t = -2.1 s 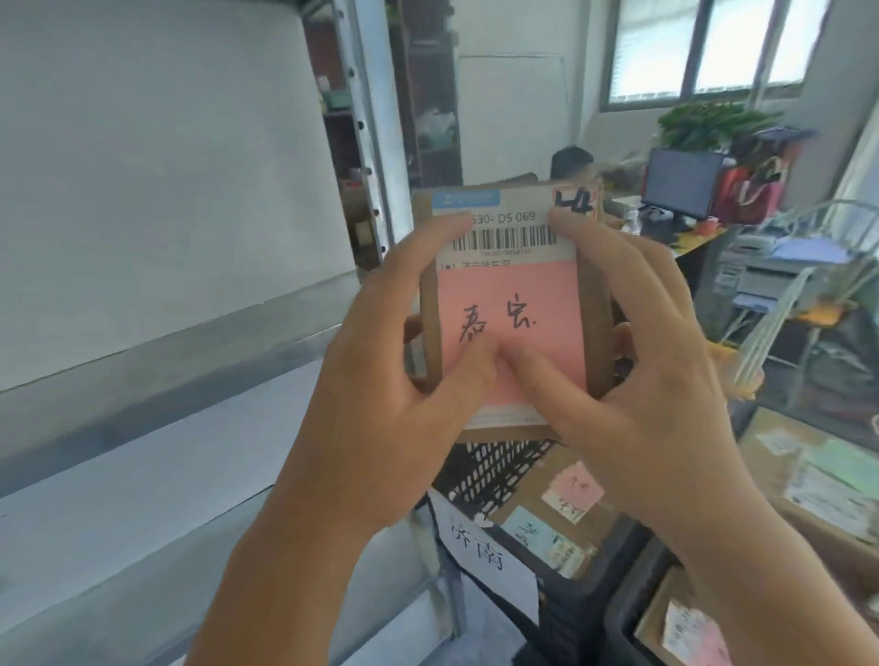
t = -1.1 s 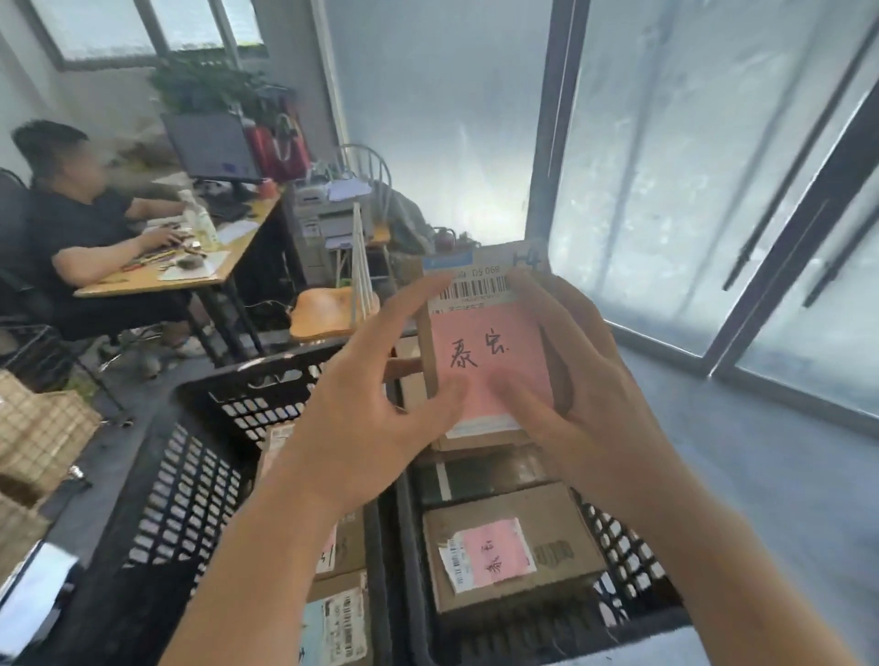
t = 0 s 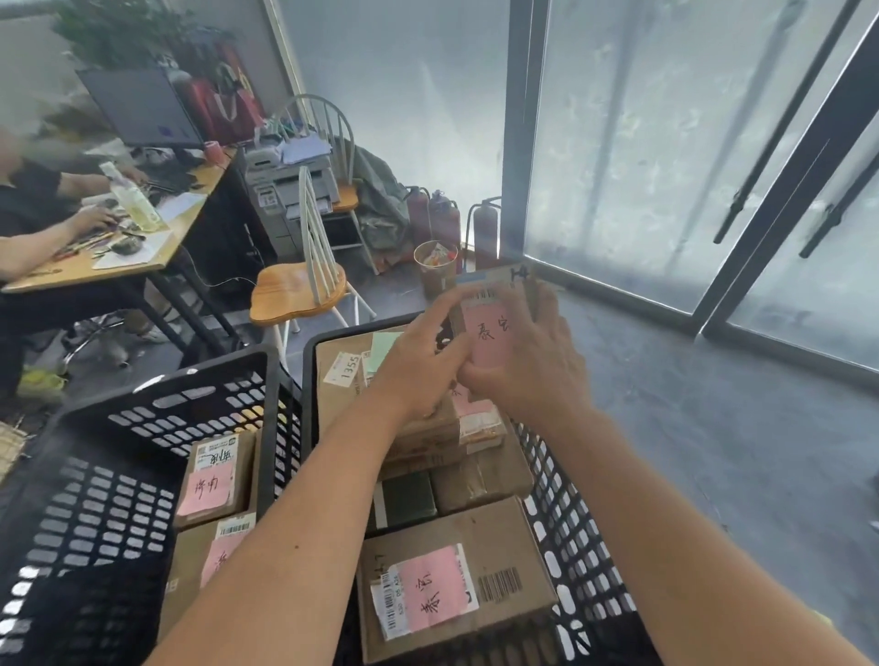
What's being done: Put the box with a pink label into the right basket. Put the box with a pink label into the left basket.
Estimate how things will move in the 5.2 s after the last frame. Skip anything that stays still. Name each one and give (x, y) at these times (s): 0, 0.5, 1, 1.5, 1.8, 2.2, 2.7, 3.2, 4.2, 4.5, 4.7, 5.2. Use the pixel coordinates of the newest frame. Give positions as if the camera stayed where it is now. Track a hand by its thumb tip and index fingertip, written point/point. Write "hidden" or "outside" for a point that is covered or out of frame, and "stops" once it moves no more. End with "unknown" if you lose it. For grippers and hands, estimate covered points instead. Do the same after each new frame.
small cardboard box with pink label and barcode: (494, 323) (468, 360) (466, 363) (472, 364) (476, 365) stops
left hand: (470, 327)/(482, 286) (407, 378)/(409, 347) (408, 377)/(409, 346) (382, 353)/(375, 307) (290, 376)/(278, 319) outside unknown
right hand: (458, 367)/(494, 285) (452, 363)/(464, 330) (459, 354)/(464, 322) (405, 341)/(417, 290) (317, 367)/(331, 298) outside unknown

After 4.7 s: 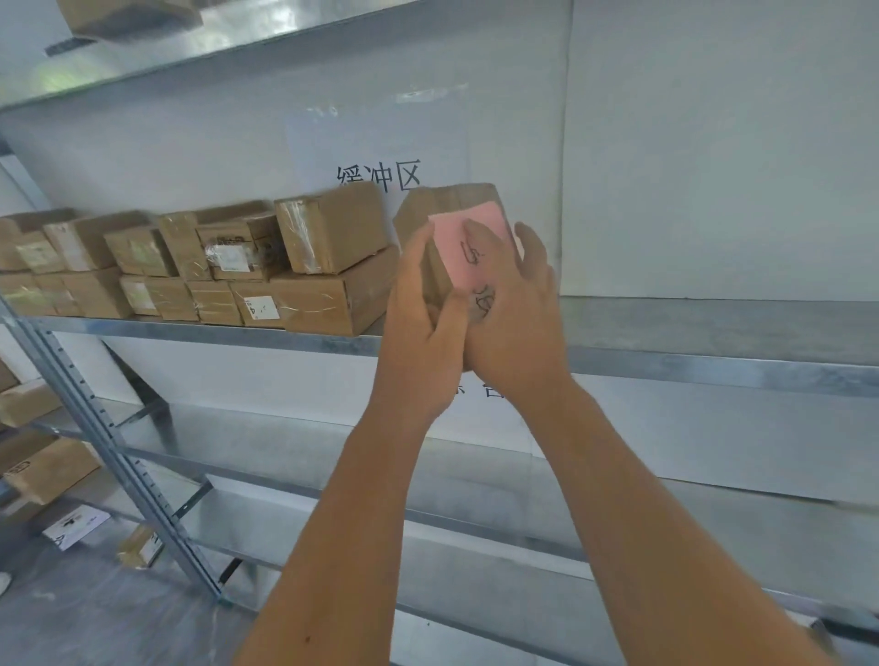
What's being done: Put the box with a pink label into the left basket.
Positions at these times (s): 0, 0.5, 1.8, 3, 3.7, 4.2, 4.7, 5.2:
cardboard box with pink label marked 5082: (460, 268) (478, 295) (720, 325) hidden hidden outside outside outside
left hand: (455, 286)/(441, 216) (446, 327)/(444, 238) (654, 381)/(624, 333) unknown
right hand: (461, 298)/(470, 227) (459, 354)/(503, 239) (759, 394)/(756, 295) unknown

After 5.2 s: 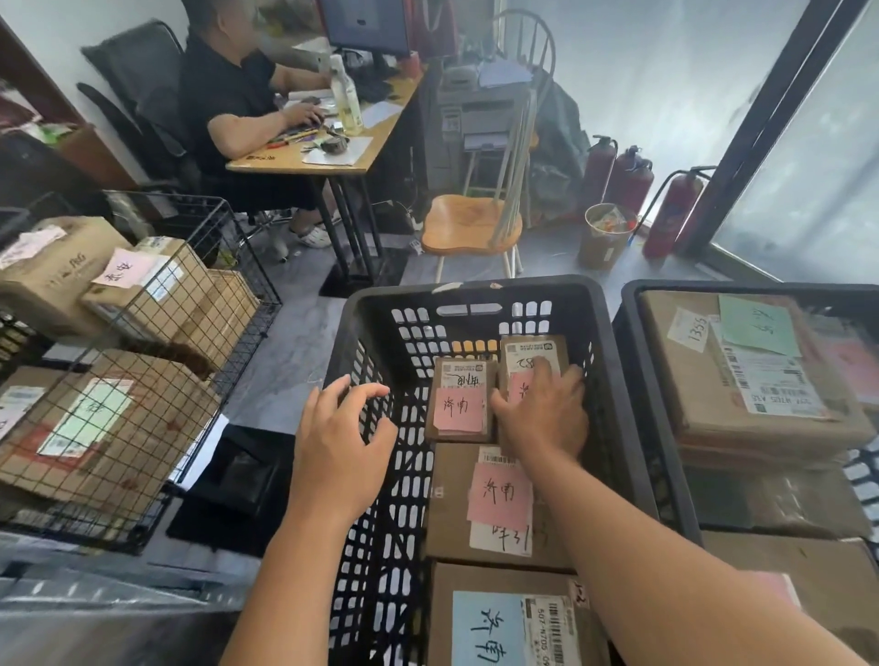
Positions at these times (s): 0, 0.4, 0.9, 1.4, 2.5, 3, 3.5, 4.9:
cardboard box with pink label marked 5082: (536, 384) (528, 389) (537, 404) stops
left hand: (383, 416)/(387, 387) (396, 400)/(398, 365) (464, 372)/(461, 309) (471, 458)/(432, 364) unknown
right hand: (488, 389)/(537, 360) (483, 384)/(539, 340) (485, 404)/(512, 299) (496, 496)/(492, 325) unknown

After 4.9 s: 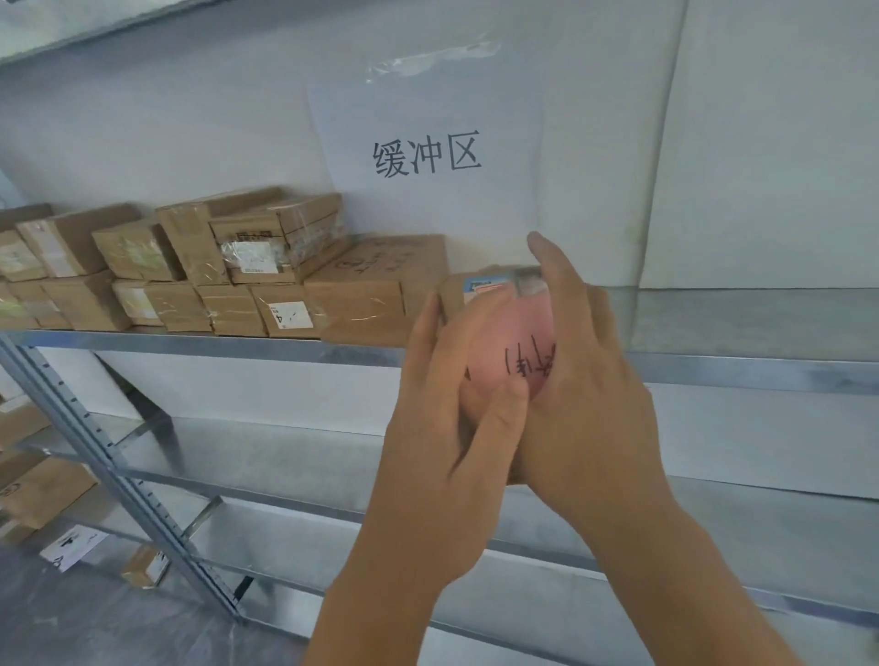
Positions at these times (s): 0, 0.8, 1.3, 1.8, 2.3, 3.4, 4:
small taped cardboard box with pink label: (505, 364) outside hidden hidden hidden outside outside
left hand: (515, 372)/(509, 286) outside outside unknown
right hand: (463, 382)/(531, 231) outside unknown

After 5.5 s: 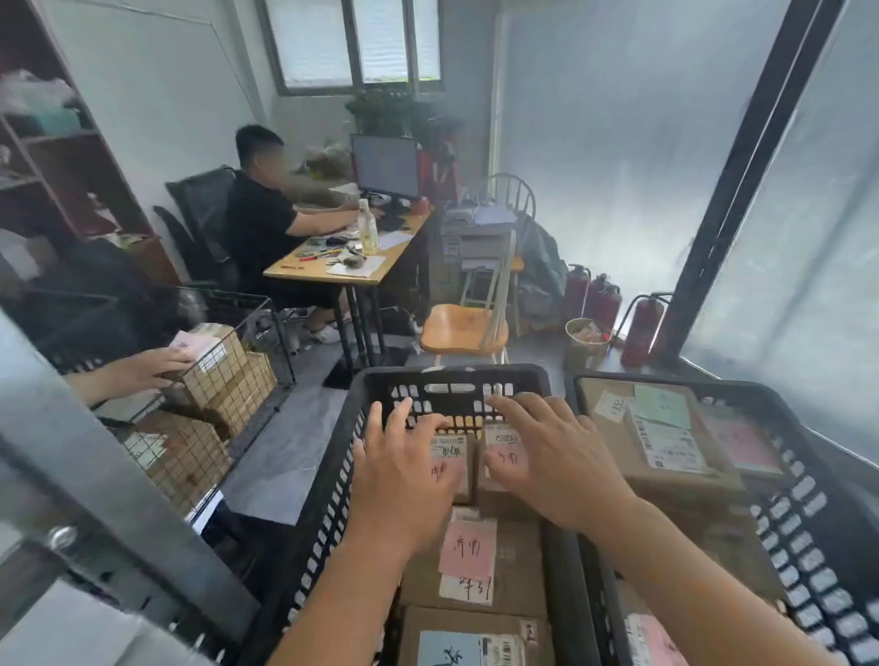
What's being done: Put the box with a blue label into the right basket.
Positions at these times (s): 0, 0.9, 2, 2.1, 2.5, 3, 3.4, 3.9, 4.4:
left hand: (459, 451)/(443, 411) outside unknown
right hand: (483, 446)/(488, 387) outside unknown

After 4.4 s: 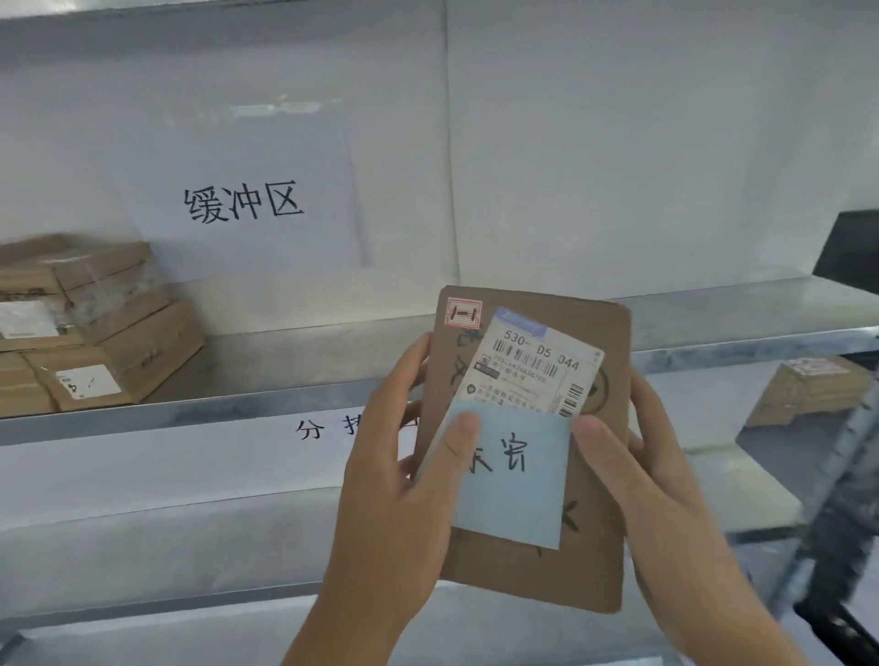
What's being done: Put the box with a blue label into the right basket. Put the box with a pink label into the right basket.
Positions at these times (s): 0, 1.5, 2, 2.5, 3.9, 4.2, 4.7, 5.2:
cardboard box with blue label: (529, 446) hidden outside outside hidden hidden hidden hidden

